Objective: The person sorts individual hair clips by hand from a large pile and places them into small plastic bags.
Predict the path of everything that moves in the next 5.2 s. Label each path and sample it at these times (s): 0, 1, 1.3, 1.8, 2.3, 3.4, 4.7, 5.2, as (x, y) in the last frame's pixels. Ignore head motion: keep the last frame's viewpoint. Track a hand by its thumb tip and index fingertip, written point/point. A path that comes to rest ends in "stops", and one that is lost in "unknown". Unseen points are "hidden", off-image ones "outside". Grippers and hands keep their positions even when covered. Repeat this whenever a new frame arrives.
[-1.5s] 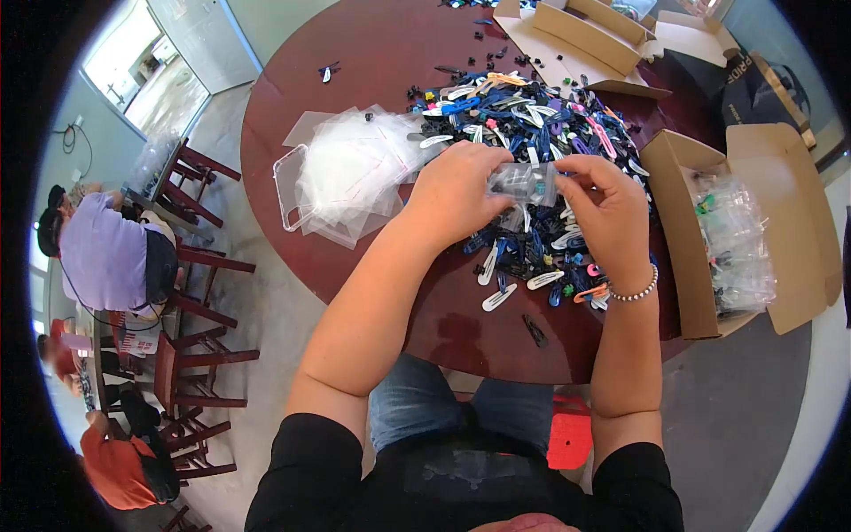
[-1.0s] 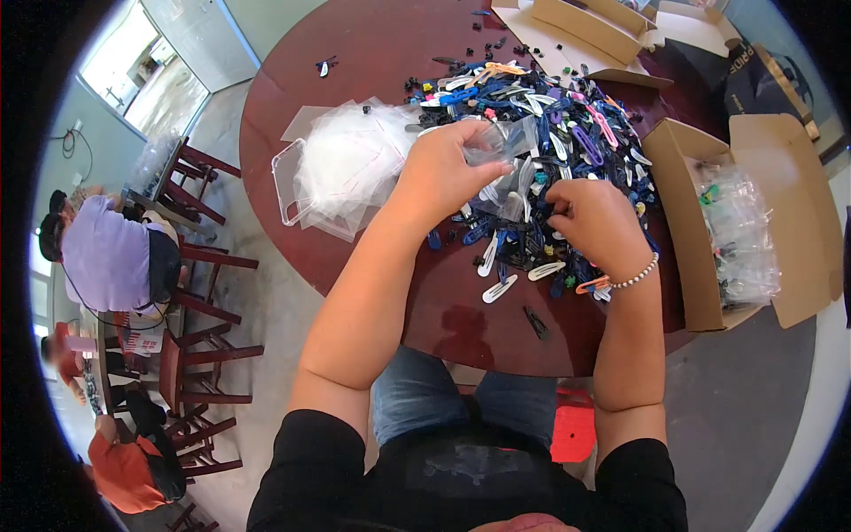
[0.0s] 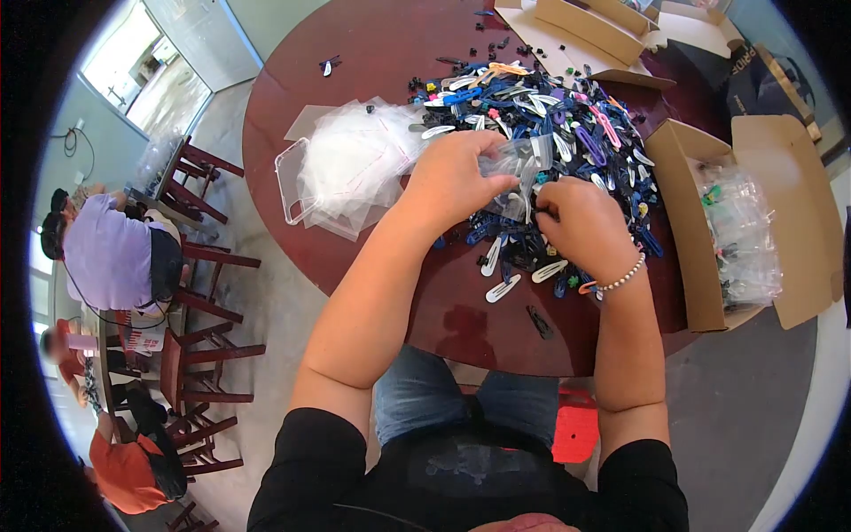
small clear plastic bag: (517, 157) (511, 145) (513, 149) (511, 153) (522, 169) (529, 172) hidden hidden
small clear plastic bag: (508, 201) (508, 201) (508, 201) (508, 201) (508, 201) (508, 201) (508, 201) (492, 152)
white snap hair clip: hidden hidden hidden (578, 198) (562, 168) (529, 198) hidden hidden
left hand: (508, 184)/(501, 146) (508, 173)/(493, 138) (505, 176)/(493, 141) (510, 176)/(493, 153) (509, 186)/(504, 149) (524, 161)/(543, 176) (474, 113)/(482, 115) (497, 120)/(499, 121)
right hand: (548, 214)/(547, 203) (526, 214)/(539, 212) (573, 190)/(579, 188) (588, 205)/(587, 192) (562, 173)/(567, 157) (554, 172)/(550, 156) (627, 252)/(630, 229) (535, 149)/(533, 146)

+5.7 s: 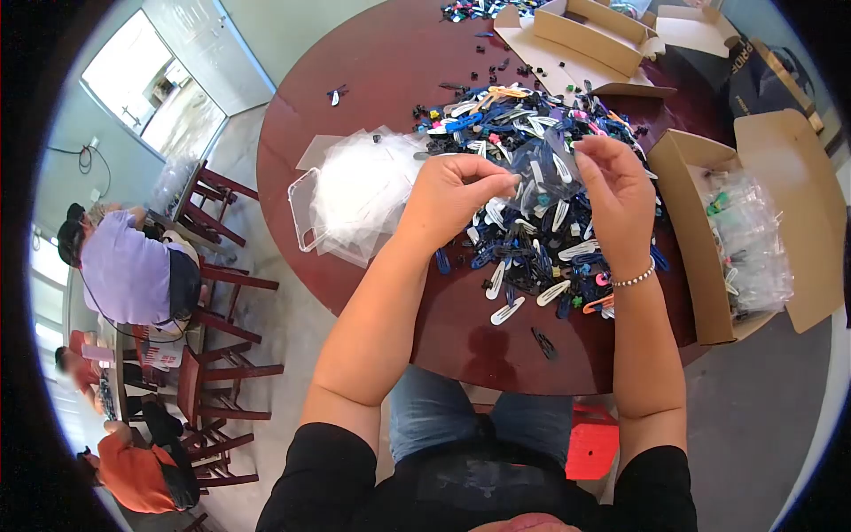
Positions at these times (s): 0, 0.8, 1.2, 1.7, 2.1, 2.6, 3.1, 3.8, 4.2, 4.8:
small clear plastic bag: (545, 173) (545, 165) (550, 171) (539, 177) (524, 201) (500, 179) (507, 184) (511, 188) (505, 189) (511, 191)
left hand: (511, 182)/(511, 185) (515, 189)/(512, 188) (520, 191)/(522, 180) (501, 191)/(505, 148) (502, 219)/(536, 174) (501, 205)/(492, 171) (509, 208)/(496, 170) (510, 209)/(500, 174) (511, 208)/(499, 171) (513, 211)/(506, 169)
right hand: (579, 160)/(578, 148) (552, 184)/(559, 166) (549, 185)/(547, 180) (536, 199)/(526, 180) (514, 243)/(498, 223) (570, 212)/(564, 196) (558, 259)/(537, 227) (540, 249)/(527, 225) (547, 225)/(543, 201) (545, 204)/(545, 179)

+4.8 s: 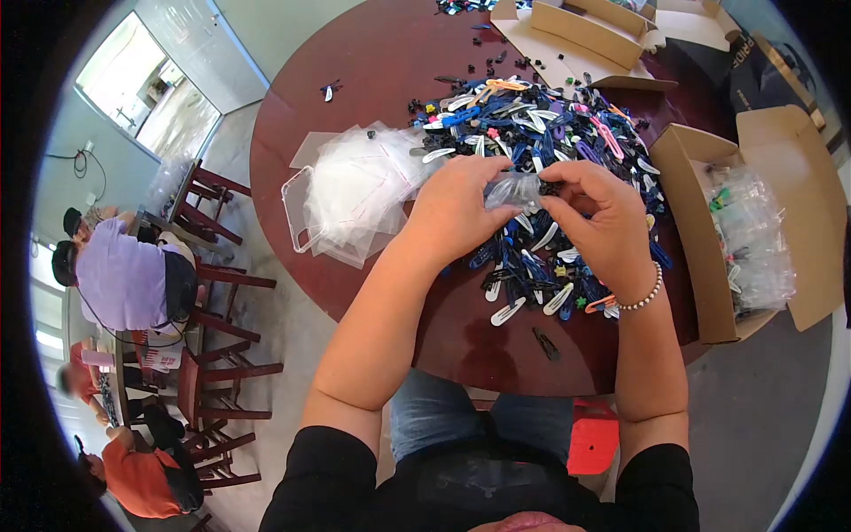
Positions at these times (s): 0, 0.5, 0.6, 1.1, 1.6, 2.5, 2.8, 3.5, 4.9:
small clear plastic bag: (513, 192) (514, 189) (515, 187) (522, 177) (501, 172) (513, 169) (518, 182) (527, 193) (755, 239)
pair of white snap hair clips: hidden hidden hidden hidden (524, 218) (579, 156) (563, 175) (527, 220) hidden
small black hair clips: (549, 189) (541, 180) hidden hidden hidden hidden hidden (519, 239) hidden
left hand: (514, 209)/(505, 166) (526, 218)/(517, 181) (529, 223)/(519, 184) (524, 214)/(518, 186) (515, 198)/(503, 166) (515, 203)/(505, 174) (527, 221)/(524, 186) (524, 188)/(551, 195) (521, 187)/(527, 180)
right hand: (548, 203)/(547, 177) (546, 197)/(543, 173) (552, 191)/(542, 170) (565, 182)/(556, 171) (548, 227)/(547, 221) (567, 173)/(572, 165) (545, 188)/(543, 158) (548, 187)/(550, 172) (761, 253)/(765, 250)

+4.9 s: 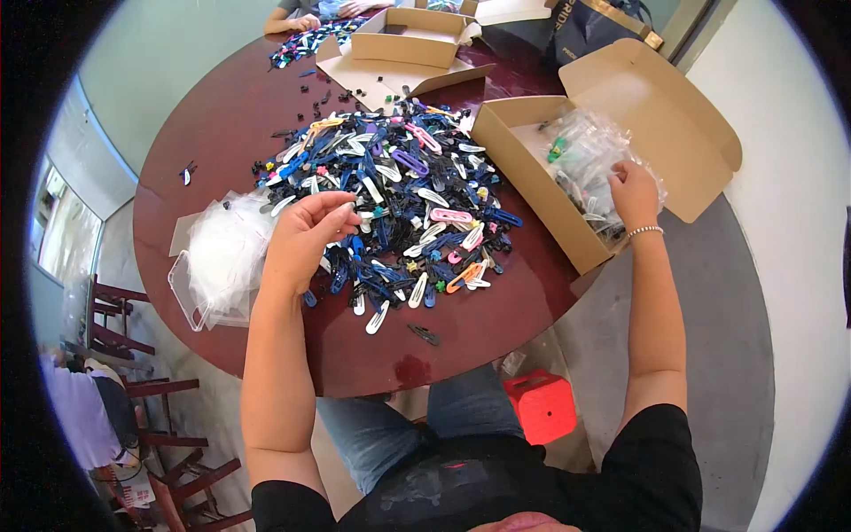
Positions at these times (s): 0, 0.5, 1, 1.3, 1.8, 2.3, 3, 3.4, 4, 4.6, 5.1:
small clear plastic bag: hidden hidden hidden hidden (262, 284) (327, 200) (344, 207) (348, 216) (337, 213) (339, 234) (343, 206)
left hand: (345, 207)/(352, 199) (317, 190)/(325, 185) (279, 182)/(280, 181) (287, 194)/(284, 186) (286, 193)/(283, 188) (320, 194)/(314, 171) (347, 211)/(349, 213) (354, 217)/(353, 211) (326, 214)/(333, 191) (344, 244)/(348, 205) (339, 228)/(325, 203)
right hand: (611, 176)/(616, 170) (511, 181)/(505, 160) (277, 273)/(257, 244) (261, 271)/(234, 258) (274, 256)/(272, 242) (350, 228)/(354, 232) (353, 208)/(337, 184) (359, 214)/(357, 206) (366, 216)/(336, 212) (362, 256)/(344, 244) (417, 219)/(410, 206)

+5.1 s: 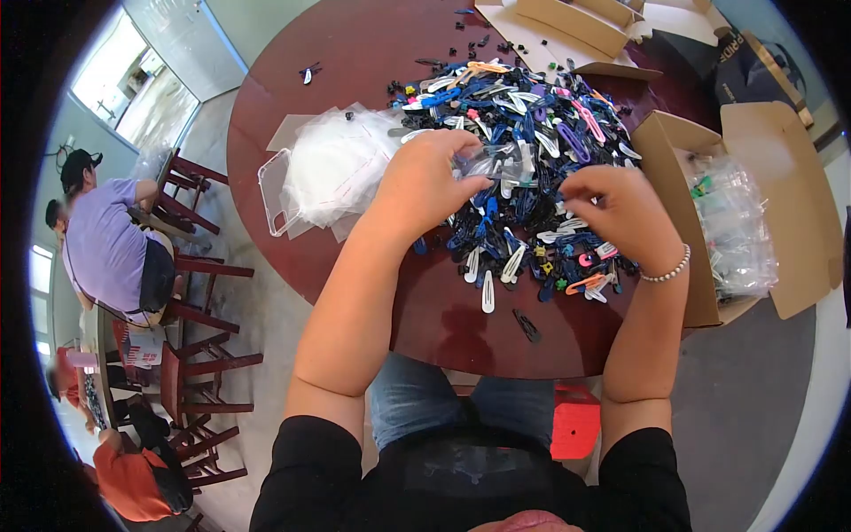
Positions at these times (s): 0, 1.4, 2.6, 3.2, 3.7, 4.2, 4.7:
right hand: (572, 208)/(568, 192) (511, 231)/(499, 214) (538, 173)/(528, 154) (534, 170)/(524, 146) (554, 212)/(546, 189) (557, 192)/(558, 189) (540, 180)/(534, 156)

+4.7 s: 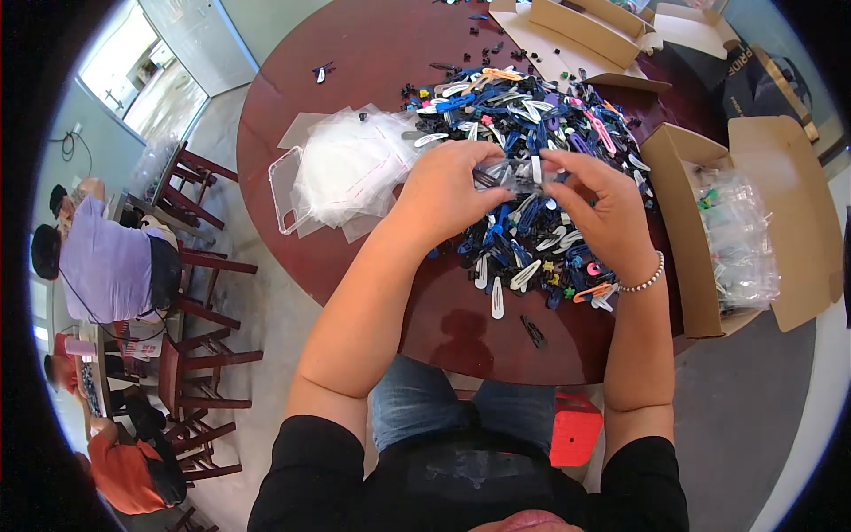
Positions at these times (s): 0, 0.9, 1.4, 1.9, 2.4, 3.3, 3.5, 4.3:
small clear plastic bag: (512, 174) (470, 142) (471, 139) (483, 143) (491, 149) (517, 171) (523, 172) (749, 221)
left hand: (502, 195)/(496, 157) (453, 103)/(515, 128) (474, 115)/(515, 135) (495, 134)/(513, 141) (505, 148)/(514, 146) (518, 196)/(511, 153) (515, 197)/(512, 154) (520, 183)/(520, 156)
right hand: (554, 188)/(549, 165) (557, 176)/(546, 162) (540, 241)/(539, 227) (529, 245)/(521, 229) (520, 245)/(511, 231) (567, 178)/(564, 160) (573, 180)/(566, 152) (771, 230)/(766, 227)

